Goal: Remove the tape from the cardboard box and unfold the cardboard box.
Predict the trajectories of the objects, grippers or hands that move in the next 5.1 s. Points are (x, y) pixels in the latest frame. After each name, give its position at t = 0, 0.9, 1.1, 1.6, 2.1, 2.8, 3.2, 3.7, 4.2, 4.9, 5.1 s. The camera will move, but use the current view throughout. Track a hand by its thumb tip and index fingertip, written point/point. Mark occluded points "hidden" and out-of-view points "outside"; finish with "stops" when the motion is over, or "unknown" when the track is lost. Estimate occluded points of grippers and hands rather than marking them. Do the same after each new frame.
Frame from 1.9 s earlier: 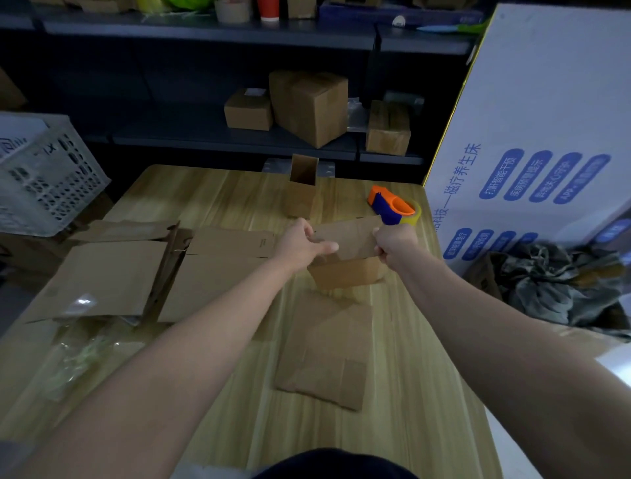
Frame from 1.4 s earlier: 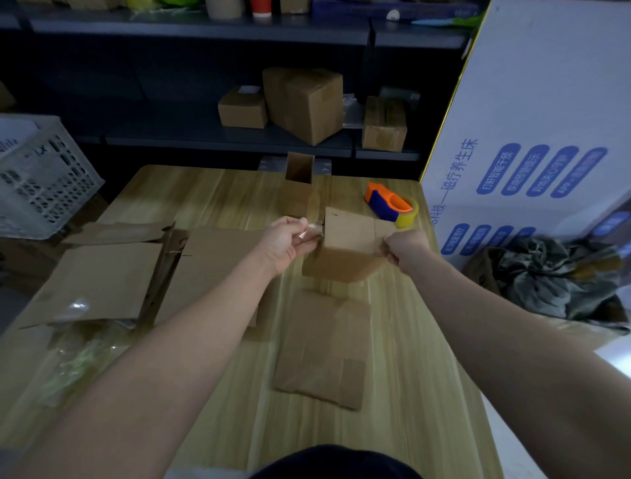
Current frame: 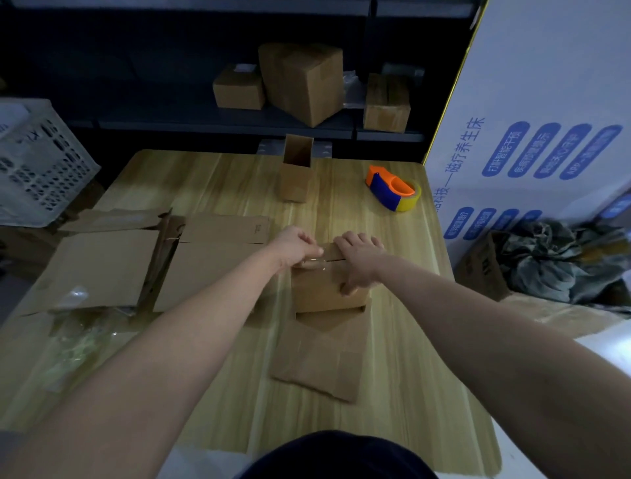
small brown cardboard box: (330, 279) (362, 236) (336, 228) (322, 228) (283, 253) (272, 285) (259, 286) (279, 274) (310, 318) (304, 290) (305, 278)
strip of clear tape: (315, 263) (228, 227) (252, 247) (262, 279) (254, 327) (243, 393) (226, 398) stops
left hand: (323, 253)/(318, 250) (208, 222)/(199, 222) (235, 243)/(234, 235) (251, 273)/(247, 270) (208, 344)/(207, 319) (240, 401)/(231, 362) (252, 364)/(237, 331) (239, 252)/(228, 258) (294, 287)/(282, 277) (288, 270)/(272, 268) (269, 247)/(271, 262)
right hand: (340, 292)/(332, 236) (380, 260)/(390, 206) (355, 254)/(369, 202) (337, 254)/(354, 202) (300, 286)/(321, 228) (281, 321)/(320, 265) (268, 322)/(307, 266) (285, 313)/(331, 256) (320, 301)/(336, 287) (313, 264)/(313, 254) (326, 254)/(318, 230)

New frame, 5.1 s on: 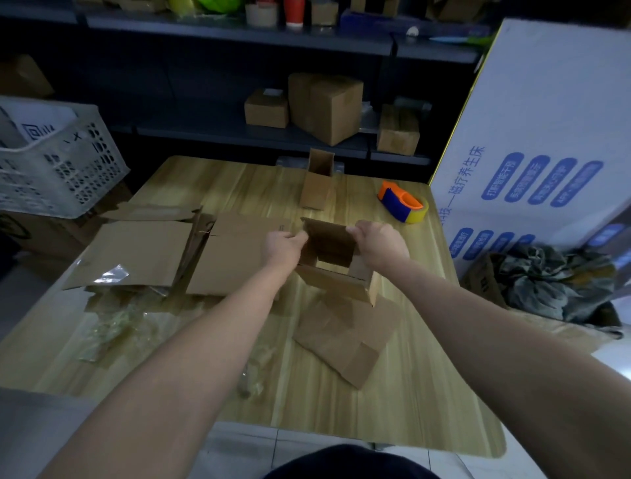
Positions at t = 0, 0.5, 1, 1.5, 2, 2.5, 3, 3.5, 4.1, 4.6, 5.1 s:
small brown cardboard box: (336, 262) (340, 236) (342, 235) (332, 237) (351, 256) (365, 308) (369, 315) (363, 314) (357, 313) (350, 308) (348, 295)
small flattened cardboard box: (347, 334) (347, 334) (347, 334) (347, 334) (347, 334) (347, 334) (347, 334) (335, 335) (323, 333) (388, 335) (383, 310)
left hand: (306, 233)/(307, 246) (290, 218)/(302, 220) (297, 218)/(302, 237) (286, 219)/(289, 220) (295, 219)/(310, 220) (338, 275)/(320, 270) (348, 292)/(338, 274) (342, 315)/(319, 300) (344, 288)/(329, 280) (348, 301)/(341, 271) (346, 268)/(338, 246)
right hand: (357, 240)/(349, 221) (352, 228)/(398, 208) (359, 236)/(398, 228) (369, 236)/(370, 242) (375, 240)/(391, 244) (387, 285)/(412, 287) (402, 305)/(406, 307) unknown

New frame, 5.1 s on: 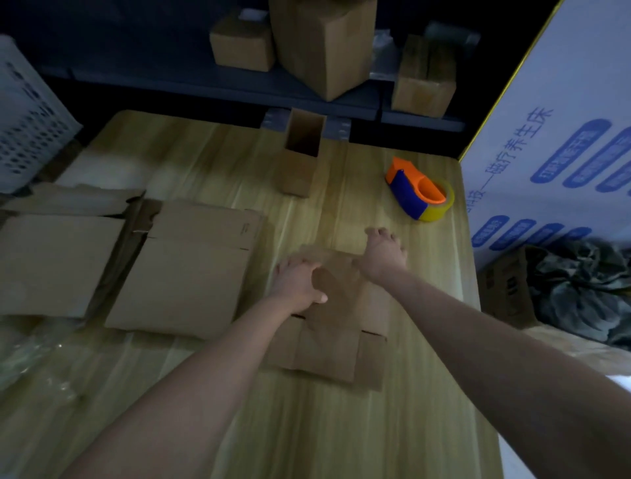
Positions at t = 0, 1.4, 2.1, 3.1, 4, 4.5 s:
tall narrow cardboard box: (301, 153) (344, 195) (364, 267) (332, 317) (335, 314) (313, 322)
left hand: (326, 295)/(319, 259) (318, 237)/(303, 197) (311, 329)/(315, 325) (268, 379)/(271, 375) (256, 362)/(261, 368) (241, 376)/(236, 387)
right hand: (354, 254)/(369, 228) (389, 155)/(375, 154) (374, 293)/(363, 299) (313, 340)/(327, 318) (299, 366)/(299, 356) (302, 372)/(305, 372)

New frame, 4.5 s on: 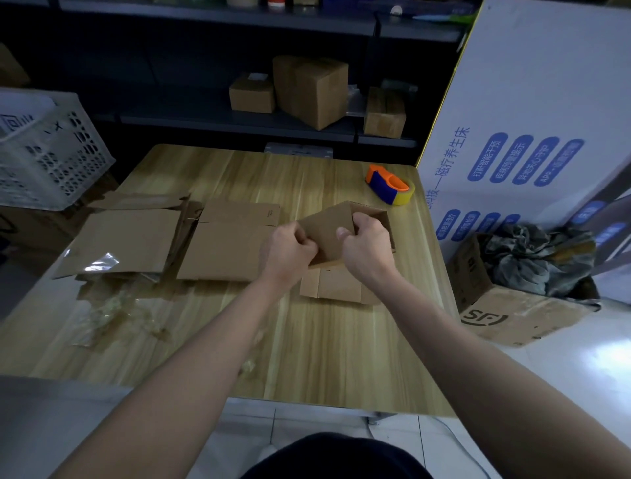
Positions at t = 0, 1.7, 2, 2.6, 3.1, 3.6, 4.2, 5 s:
tall narrow cardboard box: (337, 233) (353, 253) (350, 248) (344, 241) (341, 234) (342, 230) (332, 236) (316, 228)
strip of clear tape: hidden hidden hidden hidden hidden (304, 235) (301, 229) (298, 216)
left hand: (307, 244)/(306, 246) (315, 249)/(317, 244) (327, 252)/(323, 241) (317, 238)/(321, 241) (312, 237)/(311, 242) (299, 238)/(302, 222) (294, 229)/(298, 228) (292, 230)/(293, 231)

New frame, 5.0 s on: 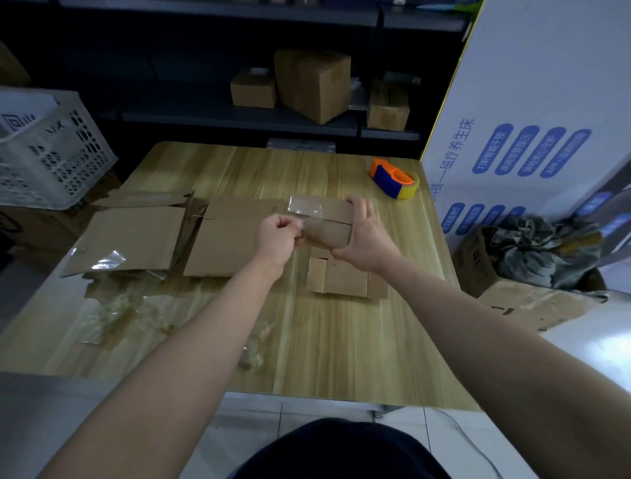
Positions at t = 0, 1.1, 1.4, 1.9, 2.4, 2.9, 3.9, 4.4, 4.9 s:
tall narrow cardboard box: (323, 222) (333, 233) (361, 246) (310, 225) (311, 215) (289, 235) (272, 257) (258, 247) (289, 247)
strip of clear tape: (305, 210) (303, 216) (328, 222) (284, 220) (245, 285) (257, 319) (257, 331) (261, 337) (261, 337)
left hand: (299, 224)/(300, 225) (304, 217)/(302, 225) (329, 225)/(328, 229) (262, 225)/(249, 216) (243, 281)/(239, 281) (260, 353)/(261, 315) (230, 333)/(235, 319) (216, 285)/(203, 269) (282, 226)/(273, 211)
right hand: (331, 250)/(349, 196) (344, 264)/(357, 212) (328, 252)/(347, 197) (317, 258)/(332, 201) (317, 240)/(339, 189) (300, 260)/(313, 209) (285, 278)/(291, 221) (271, 267)/(277, 206) (270, 241)/(291, 184)

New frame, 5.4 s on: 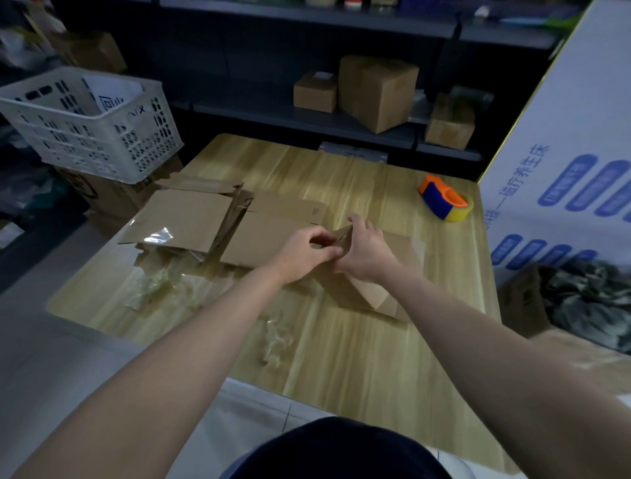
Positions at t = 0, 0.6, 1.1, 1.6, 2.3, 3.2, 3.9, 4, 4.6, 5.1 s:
tall narrow cardboard box: (353, 275) (348, 291) (345, 292) (343, 293) (337, 296) (334, 303) (347, 244) (346, 239) (351, 247) (356, 257)
left hand: (340, 250)/(339, 242) (340, 267)/(328, 256) (331, 268)/(327, 256) (332, 271)/(327, 259) (332, 284)/(321, 260) (348, 307)/(329, 264) (326, 230)/(331, 222) (323, 227)/(328, 218) (329, 232)/(334, 230) (341, 240)/(343, 241)
right hand: (330, 266)/(349, 214) (338, 293)/(351, 245) (345, 281)/(341, 266) (339, 296)/(353, 251) (335, 292)/(343, 250) (342, 286)/(351, 289) (348, 207)/(361, 204) (343, 204)/(353, 204) (352, 215)/(356, 217) (360, 220)/(359, 227)

